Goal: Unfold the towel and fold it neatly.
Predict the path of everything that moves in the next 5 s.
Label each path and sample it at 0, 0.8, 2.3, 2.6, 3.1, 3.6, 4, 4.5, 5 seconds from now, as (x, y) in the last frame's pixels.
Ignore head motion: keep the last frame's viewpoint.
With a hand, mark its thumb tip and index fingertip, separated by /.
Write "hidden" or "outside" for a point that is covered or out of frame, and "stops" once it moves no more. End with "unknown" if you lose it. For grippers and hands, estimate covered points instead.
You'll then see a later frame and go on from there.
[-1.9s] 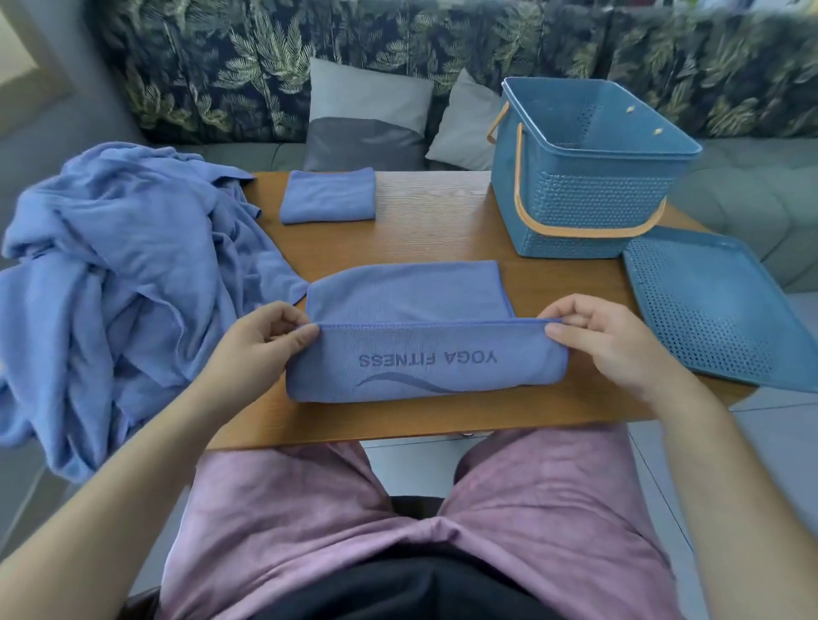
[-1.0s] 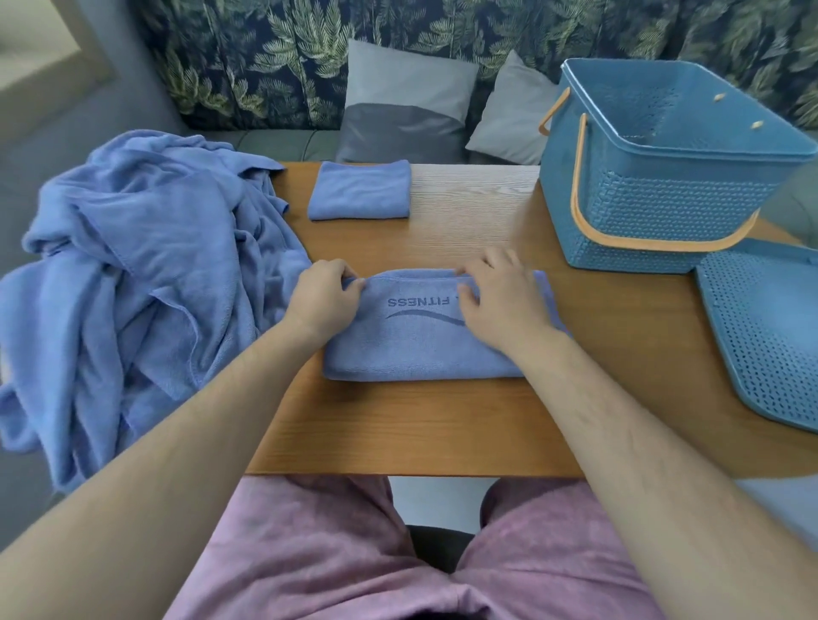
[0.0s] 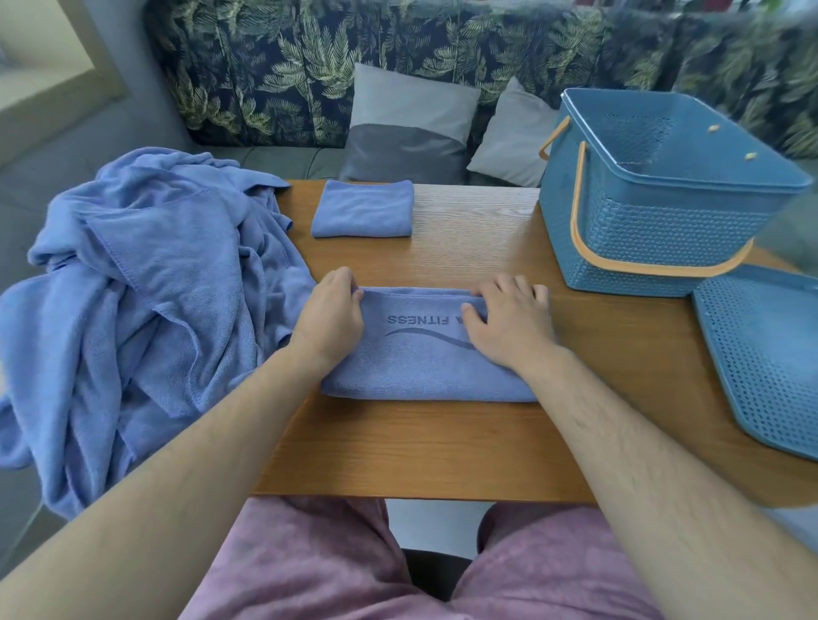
blue yoga fitness towel: (431, 345) (450, 332) (449, 351) (445, 356) (441, 356) (443, 344) (451, 367) (453, 358) (448, 352)
left hand: (356, 289)/(352, 297) (397, 284)/(390, 262) (440, 382)/(441, 337) (442, 412)/(447, 358) (412, 435)/(423, 399) (395, 428)/(412, 388) (402, 359)/(405, 323) (421, 372)/(409, 354) (408, 354)/(399, 322)
right hand: (469, 302)/(476, 295) (512, 282)/(520, 267) (464, 371)/(459, 337) (480, 415)/(467, 380) (500, 460)/(475, 422) (487, 396)/(483, 393) (516, 364)/(506, 348) (503, 385)/(497, 344) (510, 361)/(508, 330)

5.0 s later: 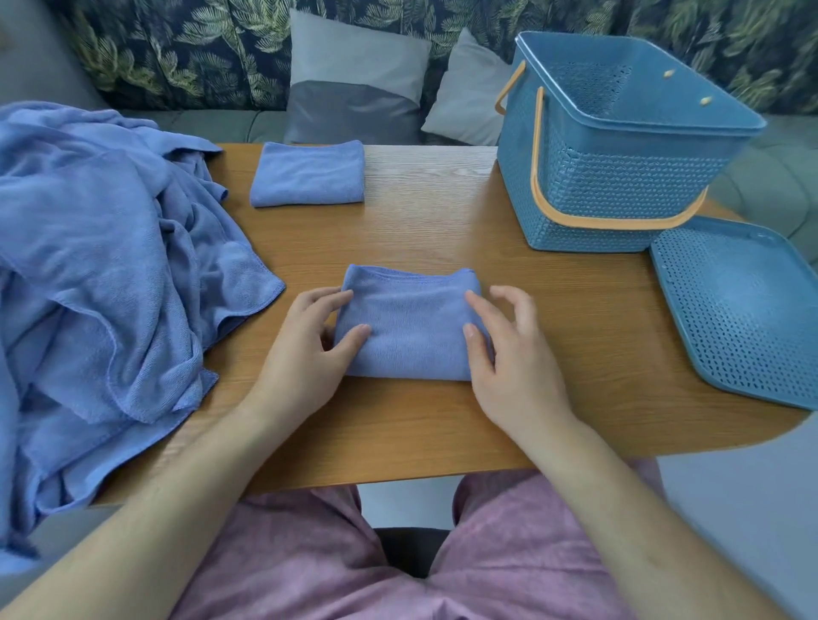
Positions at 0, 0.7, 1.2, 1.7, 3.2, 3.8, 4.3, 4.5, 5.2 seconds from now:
blue yoga fitness towel: (409, 323) (415, 307) (440, 195) (432, 161) (434, 169) stops
blue yoga fitness towel: hidden hidden hidden hidden (140, 232) (340, 311) (397, 362) (388, 350) (443, 335)
left hand: (366, 329)/(354, 295) (408, 345)/(398, 291) (432, 243)/(427, 214) (423, 207)/(416, 176) (110, 194)/(115, 180) (368, 267)/(376, 255) (398, 327)/(413, 322) (367, 344)/(356, 313) (420, 316)/(414, 316)
right hand: (475, 328)/(471, 295) (436, 356)/(430, 322) (446, 237)/(446, 205) (440, 193)/(437, 166) (176, 184)/(158, 188) (413, 274)/(404, 273) (432, 319)/(427, 306) (427, 318)/(431, 326) (495, 263)/(501, 255)

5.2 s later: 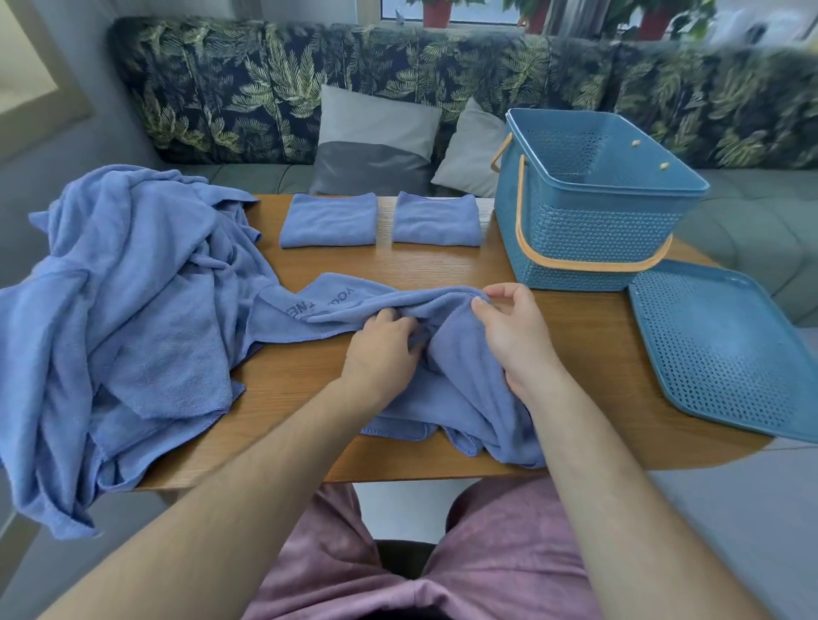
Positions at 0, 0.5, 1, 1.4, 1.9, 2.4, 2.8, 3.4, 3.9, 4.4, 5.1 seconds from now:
blue yoga fitness towel: (437, 358) (431, 387) (439, 376) (383, 305) (368, 196) (373, 287) (384, 129) (402, 297) (399, 315) (398, 354) (397, 408)
left hand: (417, 341)/(413, 341) (385, 338)/(372, 352) (372, 282)/(360, 295) (247, 118)/(247, 140) outside (250, 106)/(250, 78) (233, 17)/(234, 26) (307, 334)/(299, 343) (294, 318)/(297, 367) (375, 370)/(352, 380) (386, 392)/(384, 349)
right hand: (480, 297)/(486, 290) (490, 328)/(478, 328) (497, 285)/(491, 278) (534, 163)/(529, 158) outside (524, 116)/(519, 75) (551, 25)/(536, 16) (513, 347)/(508, 345) (516, 340)/(511, 378) (447, 400)/(458, 403) (421, 409)/(425, 363)

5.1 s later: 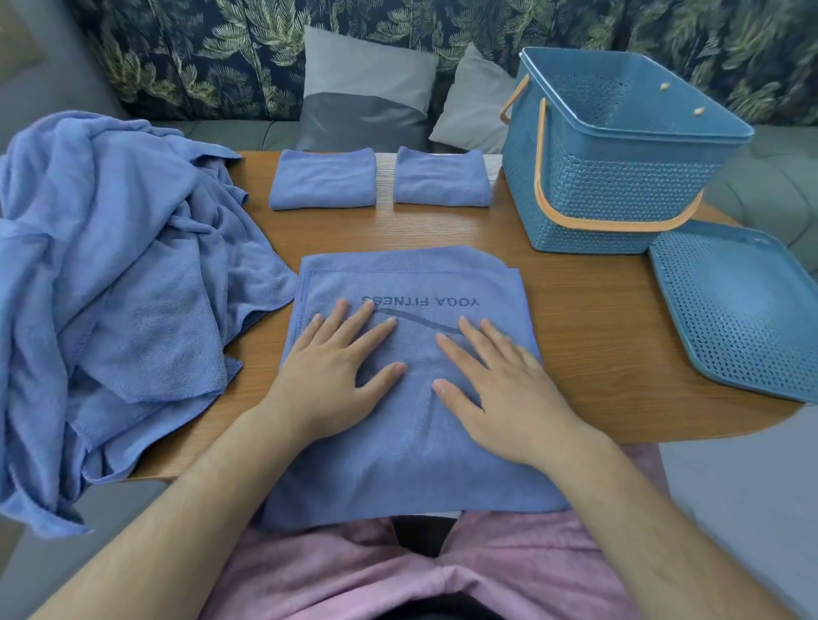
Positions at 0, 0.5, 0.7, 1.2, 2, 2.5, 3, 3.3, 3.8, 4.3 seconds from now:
blue yoga fitness towel: (412, 384) (413, 411) (414, 417) (414, 418) (414, 426) (412, 422) (412, 419) (416, 361) (409, 65) (423, 287)
left hand: (399, 366)/(394, 320) (366, 340)/(360, 306) (362, 338)/(355, 313) (333, 328)/(334, 310) (325, 320)/(323, 300) (312, 303)/(310, 302) (296, 299)/(303, 289) (278, 203)/(285, 203) (237, 23)/(239, 2) (311, 327)/(307, 329)
right hand: (440, 385)/(439, 334) (462, 351)/(464, 343) (496, 342)/(501, 324) (519, 341)/(519, 325) (511, 333)/(509, 326) (527, 331)/(517, 327) (531, 326)/(536, 324) (545, 230)/(531, 224) (608, 36)/(589, 27) (538, 356)/(539, 353)

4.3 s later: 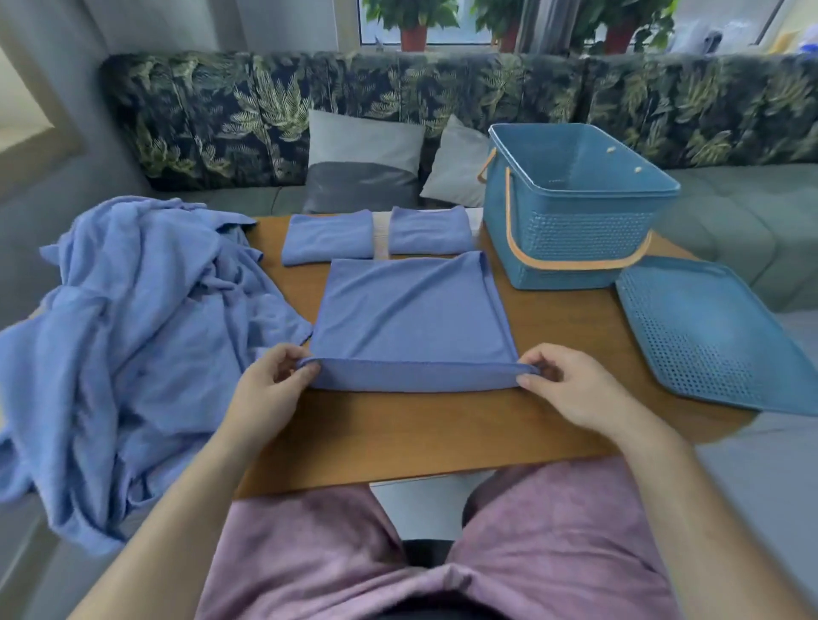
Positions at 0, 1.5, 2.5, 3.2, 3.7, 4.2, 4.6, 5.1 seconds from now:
blue yoga fitness towel: (414, 326) (423, 373) (418, 384) (410, 369) (413, 358) (413, 353) (417, 346) (421, 376)
left hand: (320, 365)/(317, 366) (447, 296)/(435, 283) (442, 310)/(435, 279) (450, 494)/(441, 449) (384, 434)/(374, 431) (376, 436)/(354, 417) (330, 390)/(323, 388) (334, 336)/(330, 340)
right hand: (518, 381)/(518, 378) (464, 294)/(471, 279) (459, 324)/(472, 293) (462, 482)/(457, 448) (499, 445)/(482, 430) (512, 414)/(504, 388) (527, 387)/(516, 381) (521, 343)/(517, 346)

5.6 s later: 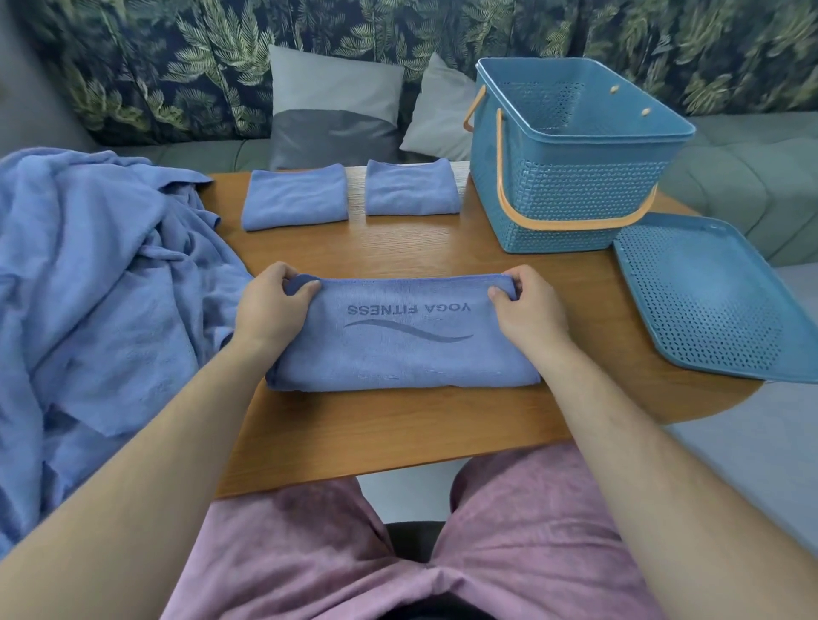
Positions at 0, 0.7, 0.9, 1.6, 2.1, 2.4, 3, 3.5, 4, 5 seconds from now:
blue yoga fitness towel: (403, 332) (405, 333) (409, 333) (388, 341) (390, 332) (385, 330) (388, 313) (399, 354) (403, 344) (410, 334)
left hand: (314, 278)/(300, 286) (389, 319)/(386, 285) (376, 315)/(376, 283) (391, 359)/(385, 320) (389, 361)/(389, 319) (380, 417)/(393, 374) (337, 392)/(356, 364) (339, 329)/(343, 316) (347, 351)/(365, 328) (378, 362)/(384, 323)
right hand: (497, 287)/(499, 285) (437, 314)/(449, 284) (453, 312)/(474, 283) (407, 354)/(397, 319) (459, 380)/(433, 364) (463, 409)/(427, 386) (449, 355)/(443, 351) (454, 332)/(456, 307) (444, 388)/(432, 346) (439, 355)/(442, 317)

